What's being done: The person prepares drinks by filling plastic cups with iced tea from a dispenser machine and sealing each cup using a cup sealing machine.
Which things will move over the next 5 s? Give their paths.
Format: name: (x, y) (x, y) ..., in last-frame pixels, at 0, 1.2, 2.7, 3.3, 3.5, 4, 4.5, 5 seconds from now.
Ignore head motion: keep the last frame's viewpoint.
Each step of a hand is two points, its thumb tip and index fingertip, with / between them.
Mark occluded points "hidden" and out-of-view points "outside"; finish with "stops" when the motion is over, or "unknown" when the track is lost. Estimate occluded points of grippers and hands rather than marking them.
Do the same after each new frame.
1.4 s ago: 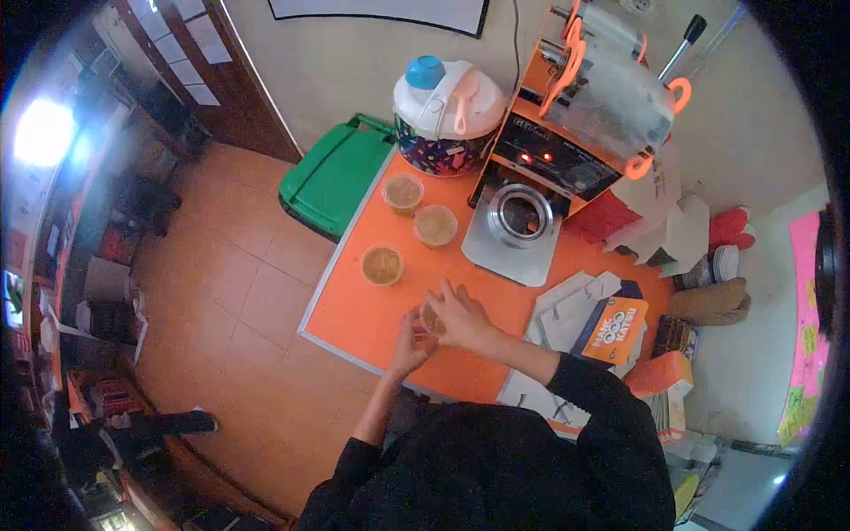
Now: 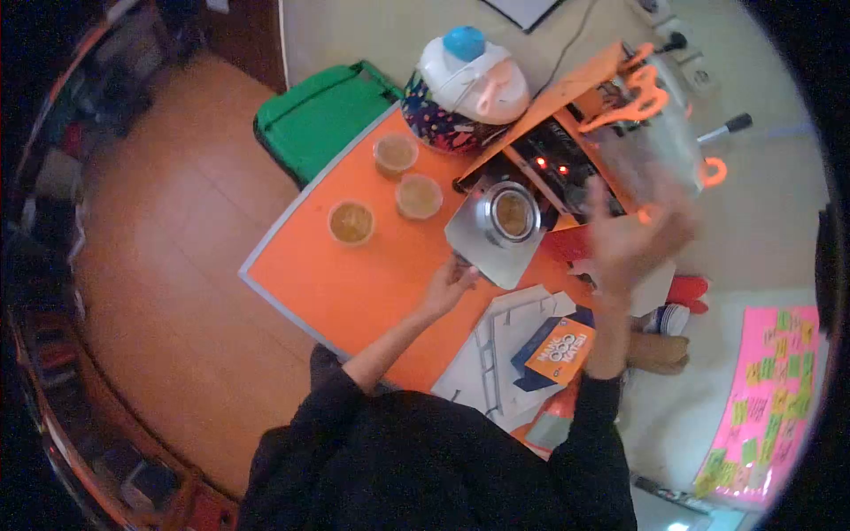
metal sliding tray of the cup sealer: (497, 232) (523, 200) hidden hidden hidden hidden hidden hidden
black-handled lever of the cup sealer: (734, 125) (734, 125) (753, 233) hidden hidden hidden hidden hidden
roll of sealing film with orange clamps: (657, 139) (649, 157) (684, 146) hidden hidden hidden hidden hidden
left hand: (475, 268)/(475, 259) (520, 200)/(517, 200) (679, 237)/(704, 171) (696, 349)/(735, 321) (663, 469)/(696, 454) outside outside outside
right hand: (595, 181)/(664, 163) (647, 153)/(653, 114) (775, 228)/(752, 232) (486, 398)/(482, 391) (386, 466)/(382, 462) outside outside outside

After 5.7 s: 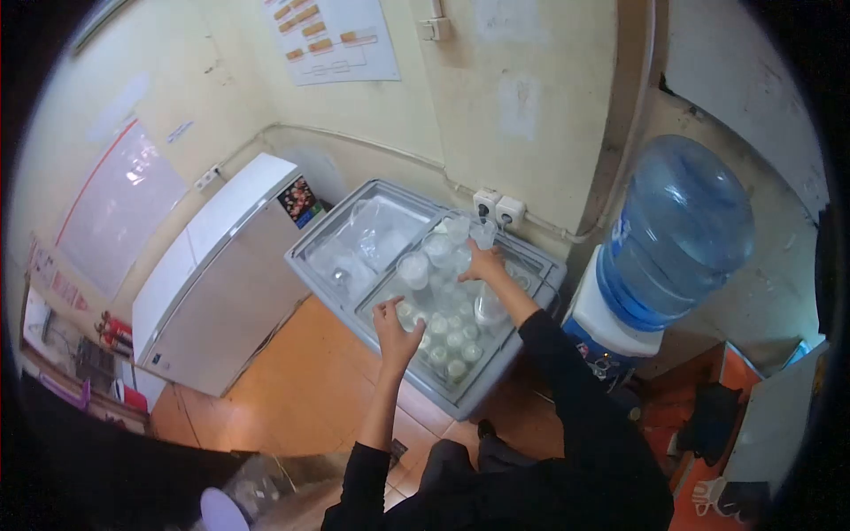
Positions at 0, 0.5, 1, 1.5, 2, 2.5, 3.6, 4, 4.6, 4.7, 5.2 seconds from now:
clear plastic cup with ice: (481, 236) (477, 224) outside outside outside outside outside outside outside outside hidden
clear plastic cup with ice: (414, 271) (423, 266) (542, 442) outside outside stops
left hand: (419, 322)/(402, 299) (426, 282)/(412, 255) (527, 458)/(561, 429) outside outside/(716, 529) unknown
right hand: (457, 281)/(469, 240) (444, 274)/(453, 238) (596, 518)/(637, 487) outside unknown

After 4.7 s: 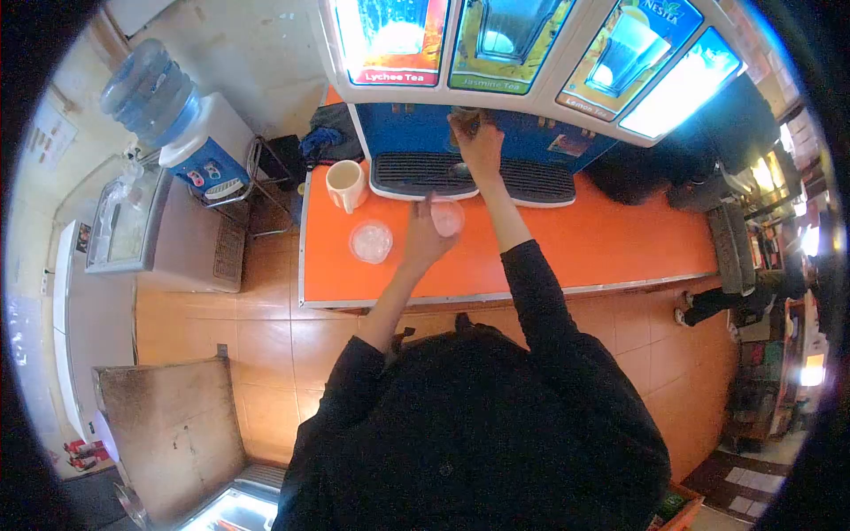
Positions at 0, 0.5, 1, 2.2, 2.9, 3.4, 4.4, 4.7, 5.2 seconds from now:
clear plastic cup with ice: (445, 218) (407, 155) (413, 145) (412, 172) (479, 277) (651, 458) outside outside outside
small clear measuring cup: (467, 123) (467, 121) (465, 125) (454, 146) hidden hidden hidden hidden hidden
left hand: (455, 233)/(430, 193) (429, 168)/(382, 126) (436, 157)/(388, 118) (435, 186)/(390, 141) (498, 311)/(508, 264) (657, 474)/(667, 460) outside outside outside
right hand: (450, 119)/(463, 116) (450, 119)/(466, 114) (453, 136)/(470, 127) (451, 158)/(457, 129) (525, 297)/(549, 278) outside unknown

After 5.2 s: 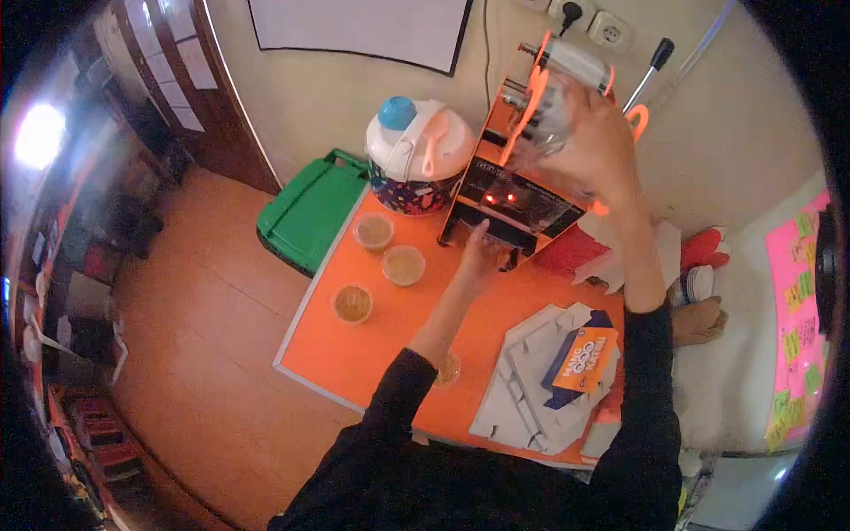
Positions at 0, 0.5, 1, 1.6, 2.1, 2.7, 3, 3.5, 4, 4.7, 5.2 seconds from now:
plastic cup of iced tea: hidden (492, 237) (482, 255) (488, 251) (488, 251) (488, 251) (488, 251) (488, 251) (488, 251) (490, 239) (332, 252)
metal sliding tray of the cup sealer: (491, 236) (481, 259) (469, 276) (471, 273) (470, 276) (465, 284) (467, 278) (479, 274) stops
roll of sealing film with orange clamps: (574, 126) (590, 128) (550, 125) (590, 134) (612, 117) (586, 129) (565, 135) (601, 121) (576, 133) stops
left hand: (486, 222)/(498, 226) (473, 292)/(474, 287) (459, 318)/(468, 307) (467, 323)/(466, 307) (459, 313)/(457, 296) (446, 304)/(421, 295) (446, 299)/(423, 291) (428, 287)/(440, 285) (416, 264)/(463, 256) (401, 273)/(451, 264) (390, 358)/(391, 355)
right hand: (539, 147)/(559, 71) (582, 128)/(570, 92) (527, 173)/(559, 73) (567, 131)/(577, 74) (593, 81)/(593, 63) (579, 89)/(583, 56) (541, 145)/(557, 81) (586, 102)/(581, 76) (517, 154)/(546, 75) (471, 235)/(500, 198) (321, 274)/(321, 235)

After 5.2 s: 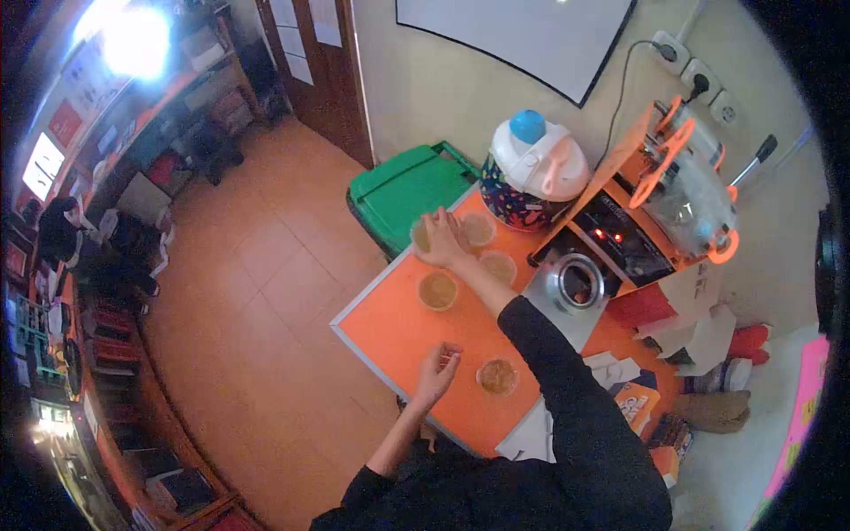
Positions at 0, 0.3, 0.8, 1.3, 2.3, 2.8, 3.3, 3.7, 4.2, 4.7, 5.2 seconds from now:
plastic cup of iced tea: (437, 289) (437, 289) (440, 297) (586, 272) (579, 280) (576, 287) (559, 290) (556, 289) (579, 268) hidden hidden
metal sliding tray of the cup sealer: (570, 293) (570, 293) (570, 293) (570, 293) (561, 303) (562, 301) (567, 297) (569, 296) (581, 278) (578, 267) (578, 267)
left hand: (456, 354)/(457, 352) (437, 342)/(437, 338) (432, 350)/(431, 346) (504, 337)/(502, 325) (540, 338)/(534, 322) (544, 340)/(534, 320) (553, 334)/(537, 318) (548, 326)/(533, 320) (566, 307)/(552, 297) (577, 276)/(567, 264) (582, 270)/(573, 258)
right hand: (415, 253)/(427, 216) (416, 268)/(434, 217) (437, 321)/(435, 276) (576, 305)/(588, 248) (567, 299)/(589, 257) (573, 295)/(605, 257) (670, 200)/(693, 141) (672, 200)/(678, 156) (665, 202)/(680, 158) (667, 210)/(694, 152) (664, 211)/(691, 150)

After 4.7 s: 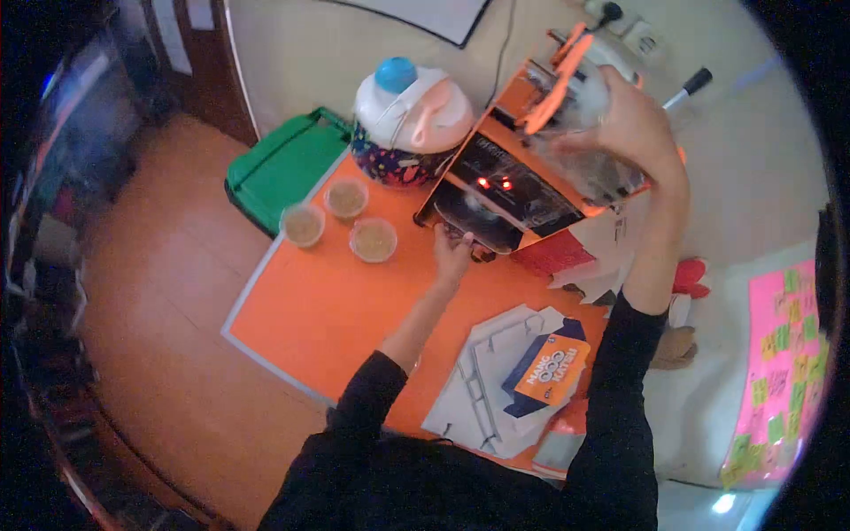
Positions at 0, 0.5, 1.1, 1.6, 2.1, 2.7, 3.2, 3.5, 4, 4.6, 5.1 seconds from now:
black-handled lever of the cup sealer: (696, 82) (696, 82) (696, 82) (733, 184) hidden hidden hidden hidden hidden hidden hidden
roll of sealing film with orange clamps: (600, 122) (609, 125) (617, 128) (622, 130) hidden hidden hidden hidden hidden hidden hidden
left hand: (469, 231)/(455, 220) (475, 224)/(463, 213) (598, 234)/(630, 170) (646, 178)/(666, 137) (648, 171)/(661, 138) outside outside outside outside outside outside
right hand: (566, 147)/(601, 77) (562, 148)/(596, 74) (588, 140)/(602, 103) (768, 175)/(737, 186) (609, 333)/(622, 305) outside outside outside outside unknown

